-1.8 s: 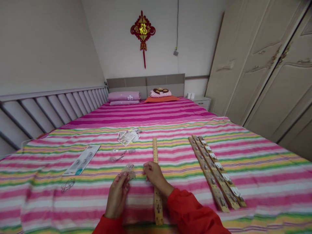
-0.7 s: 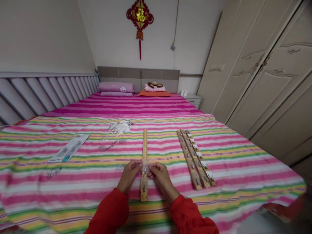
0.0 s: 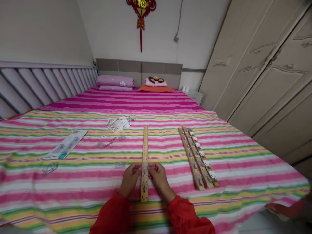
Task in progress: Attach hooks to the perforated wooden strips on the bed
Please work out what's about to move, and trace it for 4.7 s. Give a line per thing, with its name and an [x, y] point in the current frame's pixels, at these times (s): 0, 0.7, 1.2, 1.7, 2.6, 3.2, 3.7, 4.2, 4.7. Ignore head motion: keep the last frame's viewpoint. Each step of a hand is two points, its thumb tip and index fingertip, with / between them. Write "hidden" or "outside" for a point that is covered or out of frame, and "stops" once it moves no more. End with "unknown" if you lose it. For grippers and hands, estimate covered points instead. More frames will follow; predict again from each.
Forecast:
clear adhesive hook: [119, 164] [119, 164] [119, 164] [119, 164] [120, 164] [139, 172] [147, 168] [146, 165] [146, 157]
left hand: [143, 167]/[143, 166] [142, 168]/[144, 163] [144, 170]/[145, 163] [137, 169]/[137, 164] [123, 165]/[123, 163] [139, 168]/[141, 169] [142, 168]/[144, 167] [144, 165]/[143, 165] [145, 157]/[143, 157]
right hand: [147, 167]/[150, 167] [148, 167]/[148, 162] [146, 171]/[144, 164] [147, 173]/[145, 163] [148, 172]/[147, 163] [146, 166]/[145, 163] [151, 163]/[151, 167] [149, 160]/[150, 159] [148, 155]/[147, 151]

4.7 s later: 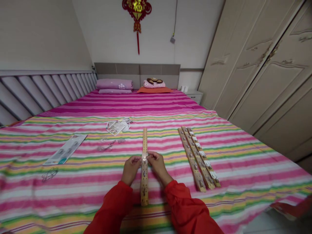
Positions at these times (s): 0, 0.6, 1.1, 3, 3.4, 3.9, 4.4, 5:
clear adhesive hook: [107, 148] [107, 148] [107, 148] hidden [114, 148] [138, 156] [144, 153] [145, 147]
right hand: [147, 157]/[147, 153] [147, 157]/[146, 154] [147, 157]/[146, 152] [152, 151]/[151, 157] [152, 151]/[151, 157] [151, 153]/[150, 155] [146, 153]/[146, 154] [146, 148]/[148, 149]

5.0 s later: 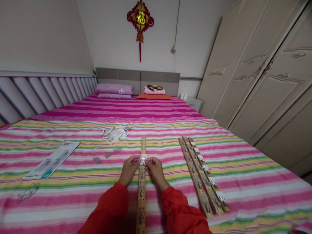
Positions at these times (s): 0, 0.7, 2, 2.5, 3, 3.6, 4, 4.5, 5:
perforated wooden strip: [142, 180] [142, 180] [142, 181] [143, 181] [146, 189] [147, 183] [146, 183] [146, 190] [146, 190]
clear adhesive hook: [143, 160] [143, 163] [143, 163] [143, 164] [146, 180] stops
clear adhesive hook: [117, 150] [117, 150] [117, 150] [117, 150] [117, 150] [116, 151] [118, 150] [133, 174] [151, 178]
left hand: [142, 161]/[141, 158] [142, 162]/[141, 161] [144, 164]/[144, 157] [144, 165]/[142, 158] [145, 181]/[147, 176] [114, 156]/[116, 151] [116, 150]/[117, 150] [134, 167]/[133, 166] [156, 167]/[154, 167]
right hand: [145, 161]/[146, 162] [146, 162]/[145, 162] [146, 162]/[143, 156] [146, 162]/[143, 158] [149, 176]/[146, 170] [152, 175]/[148, 173] [152, 174]/[149, 173] [154, 174]/[151, 174] [154, 177]/[154, 175]

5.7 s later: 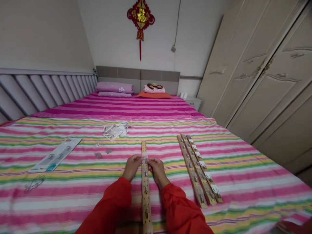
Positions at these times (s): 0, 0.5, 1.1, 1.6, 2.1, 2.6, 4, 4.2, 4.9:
clear adhesive hook: [109, 151] [109, 151] [109, 151] [109, 151] [109, 151] [110, 151] [144, 153] [144, 151] [151, 156]
left hand: [145, 158]/[144, 157] [145, 157]/[144, 158] [145, 158]/[143, 157] [144, 160]/[144, 156] [145, 160]/[146, 156] [115, 154]/[116, 149] [144, 152]/[142, 152] [144, 153]/[143, 153] [151, 154]/[151, 150]
right hand: [148, 160]/[148, 161] [148, 160]/[149, 160] [146, 160]/[149, 161] [146, 160]/[145, 156] [145, 160]/[143, 155] [149, 157]/[148, 155] [153, 156]/[151, 156] [153, 156]/[152, 160] [154, 157]/[152, 156]

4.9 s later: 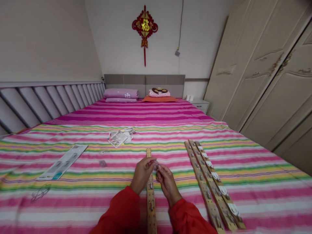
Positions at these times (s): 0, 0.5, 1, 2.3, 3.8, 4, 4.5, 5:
clear adhesive hook: [156, 165] [153, 162] [149, 159] stops
clear adhesive hook: [103, 163] [103, 163] [103, 163] [103, 163] [101, 165] [102, 163] [123, 157] [149, 157]
left hand: [156, 163]/[156, 159] [154, 161]/[152, 161] [149, 156]/[147, 156] [148, 157]/[147, 157] [105, 168]/[106, 163] [101, 168]/[102, 162] [120, 156]/[120, 155] [148, 154]/[145, 154]
right hand: [159, 166]/[157, 165] [157, 164]/[157, 165] [153, 158]/[153, 161] [152, 160]/[152, 162] [157, 159]/[154, 163] [157, 159]/[155, 165] [158, 158]/[155, 162] [153, 162]/[154, 155]

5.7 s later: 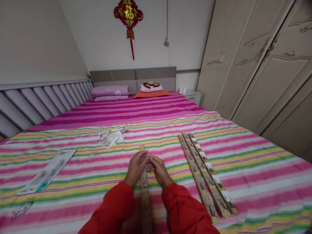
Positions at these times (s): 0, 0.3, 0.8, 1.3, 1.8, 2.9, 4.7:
clear adhesive hook: [148, 159] [147, 160] [148, 157] [146, 157] [143, 145] [142, 150] [142, 150]
left hand: [149, 157]/[148, 152] [143, 157]/[145, 150] [145, 154]/[146, 145] [146, 154]/[145, 152] [142, 142]/[141, 140] [141, 149]/[140, 147] [139, 151]/[137, 149]
right hand: [150, 157]/[147, 159] [152, 156]/[150, 160] [151, 157]/[152, 158] [150, 157]/[150, 159] [145, 144]/[145, 144] [145, 149]/[145, 150] [145, 149]/[144, 148]

